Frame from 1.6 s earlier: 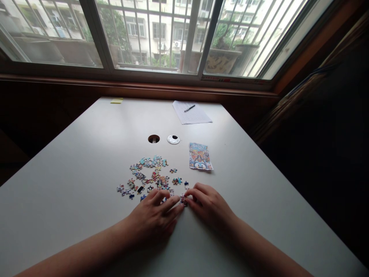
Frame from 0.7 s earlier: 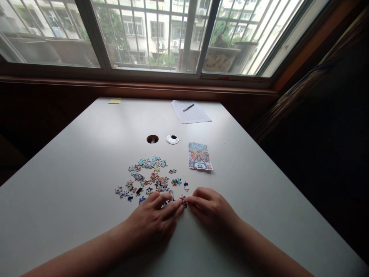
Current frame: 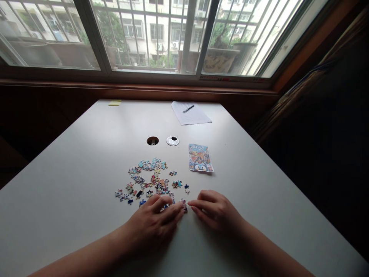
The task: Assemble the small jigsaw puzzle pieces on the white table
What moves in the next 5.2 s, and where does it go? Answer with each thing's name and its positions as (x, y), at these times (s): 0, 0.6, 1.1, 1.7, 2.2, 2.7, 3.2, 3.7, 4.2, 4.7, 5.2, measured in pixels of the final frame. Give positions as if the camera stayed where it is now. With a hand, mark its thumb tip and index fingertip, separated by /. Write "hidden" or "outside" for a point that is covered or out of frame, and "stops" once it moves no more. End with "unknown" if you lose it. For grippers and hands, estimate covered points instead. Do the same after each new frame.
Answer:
left hand: (175, 224)/(186, 210) (174, 219)/(185, 206) (160, 206)/(171, 205) (156, 196)/(165, 197) (157, 195)/(165, 196) (156, 194)/(164, 195) (157, 193)/(164, 195) (158, 193)/(166, 195) (162, 203)/(172, 201) (166, 206)/(174, 204) (165, 206)/(174, 204)
right hand: (195, 208)/(187, 205) (197, 203)/(190, 202) (197, 203)/(190, 202) (187, 213)/(183, 200) (186, 213)/(183, 204) (187, 214)/(183, 205) (186, 213)/(183, 204) (186, 212)/(183, 205) (186, 210)/(183, 203) (184, 206)/(182, 200) (184, 205)/(182, 199)

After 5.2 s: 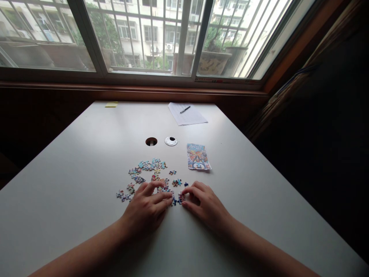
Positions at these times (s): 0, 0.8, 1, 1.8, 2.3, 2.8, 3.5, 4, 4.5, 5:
left hand: (167, 204)/(175, 201) (168, 204)/(176, 201) (168, 204)/(176, 201) (168, 204)/(175, 201) (168, 204)/(175, 202) (168, 204)/(175, 202) (168, 204)/(175, 201) (167, 204)/(175, 201) (167, 204)/(174, 201) (163, 201)/(166, 206)

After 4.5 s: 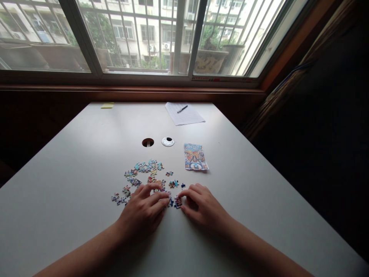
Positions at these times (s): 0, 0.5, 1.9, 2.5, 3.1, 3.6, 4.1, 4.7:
left hand: (163, 206)/(171, 203) (159, 203)/(162, 209) (158, 204)/(168, 200) (159, 204)/(168, 201) (160, 203)/(168, 200) (162, 202)/(172, 199) (162, 204)/(173, 196) (160, 203)/(173, 196)
right hand: (184, 206)/(180, 200) (184, 206)/(180, 200) (181, 209)/(178, 201) (179, 199)/(181, 201) (182, 193)/(181, 194) (183, 191)/(183, 193) (174, 207)/(175, 198) (174, 203)/(181, 207)

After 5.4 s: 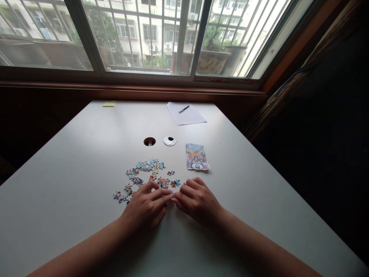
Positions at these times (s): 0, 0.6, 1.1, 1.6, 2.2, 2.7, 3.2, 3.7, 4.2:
right hand: (174, 199)/(179, 199) (175, 199)/(180, 199) (174, 197)/(179, 198) (178, 198)/(180, 198) (178, 199)/(179, 198) (179, 198)/(179, 199) (175, 209)/(178, 210) (183, 215)/(183, 198) (183, 211)/(181, 203)

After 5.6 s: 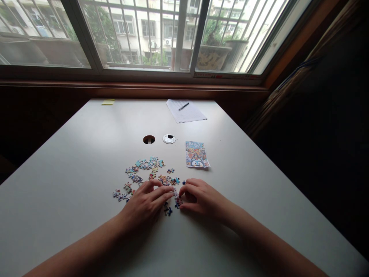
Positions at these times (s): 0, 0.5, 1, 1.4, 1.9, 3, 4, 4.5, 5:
left hand: (165, 201)/(174, 194) (165, 202)/(175, 193) (165, 203)/(175, 194) (163, 199)/(175, 189) (160, 199)/(173, 190) (163, 200)/(174, 197) (164, 201)/(174, 195) (166, 204)/(174, 204) (166, 205)/(179, 199)
right hand: (182, 208)/(181, 199) (182, 207)/(180, 199) (184, 209)/(181, 200) (182, 211)/(181, 200) (183, 208)/(180, 200) (182, 208)/(180, 200) (183, 207)/(180, 198) (184, 207)/(181, 199) (190, 209)/(185, 202)

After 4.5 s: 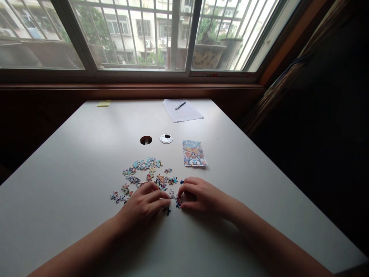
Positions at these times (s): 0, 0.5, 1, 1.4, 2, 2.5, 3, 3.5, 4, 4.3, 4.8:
left hand: (163, 204)/(172, 204) (164, 205)/(177, 198) (163, 202)/(174, 194) (162, 201)/(172, 195) (164, 204)/(175, 193) (164, 203)/(174, 194) (164, 202)/(175, 194) (164, 202)/(176, 196) (164, 203)/(176, 196) (161, 199)/(171, 197) (156, 195)/(165, 200)
right hand: (183, 207)/(179, 198) (188, 208)/(183, 201) (187, 208)/(183, 201) (186, 208)/(182, 200) (180, 204)/(177, 198) (180, 203)/(178, 196) (181, 203)/(177, 196) (180, 203)/(177, 195) (180, 204)/(177, 194) (180, 205)/(179, 194) (184, 193)/(180, 190)

